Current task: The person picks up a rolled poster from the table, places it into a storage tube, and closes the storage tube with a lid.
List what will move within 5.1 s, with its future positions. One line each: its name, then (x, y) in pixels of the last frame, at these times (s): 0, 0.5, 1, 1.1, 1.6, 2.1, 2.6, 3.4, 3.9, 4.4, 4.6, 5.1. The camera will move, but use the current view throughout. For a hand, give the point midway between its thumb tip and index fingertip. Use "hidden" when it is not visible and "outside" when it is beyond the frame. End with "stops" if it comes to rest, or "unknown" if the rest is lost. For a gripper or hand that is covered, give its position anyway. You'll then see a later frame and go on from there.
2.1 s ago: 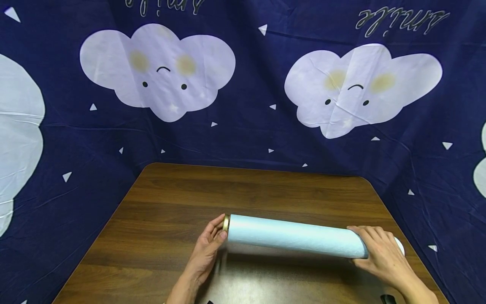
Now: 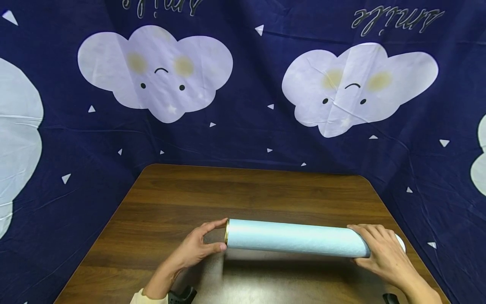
light blue storage tube: (310, 239) (310, 238) (310, 238) (310, 238) (310, 239) (309, 241) (311, 237) (309, 233) (303, 231) (292, 229) (287, 226) (277, 225)
left hand: (227, 233) (227, 233) (228, 234) (228, 235) (229, 237) (230, 239) (231, 235) (230, 226) (238, 224) (239, 223) (237, 222) (232, 222)
right hand: (354, 243) (354, 243) (353, 243) (353, 243) (351, 243) (350, 243) (354, 240) (351, 237) (345, 236) (333, 232) (327, 231) (314, 229)

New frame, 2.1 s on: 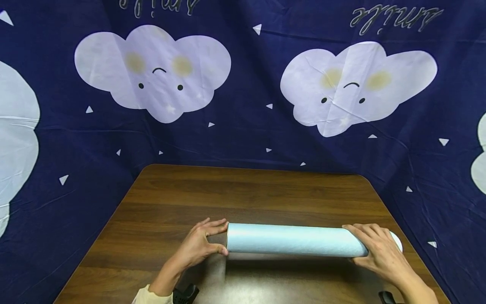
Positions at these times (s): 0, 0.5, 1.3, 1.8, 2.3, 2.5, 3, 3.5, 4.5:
light blue storage tube: (308, 241) (310, 237) (309, 233) (302, 231) (291, 229) (286, 226) (276, 226) (270, 227) (267, 229)
left hand: (228, 240) (230, 235) (229, 226) (237, 225) (237, 223) (236, 222) (231, 223) (227, 224) (225, 227)
right hand: (349, 243) (353, 240) (350, 237) (345, 236) (332, 232) (326, 231) (313, 229) (306, 230) (303, 232)

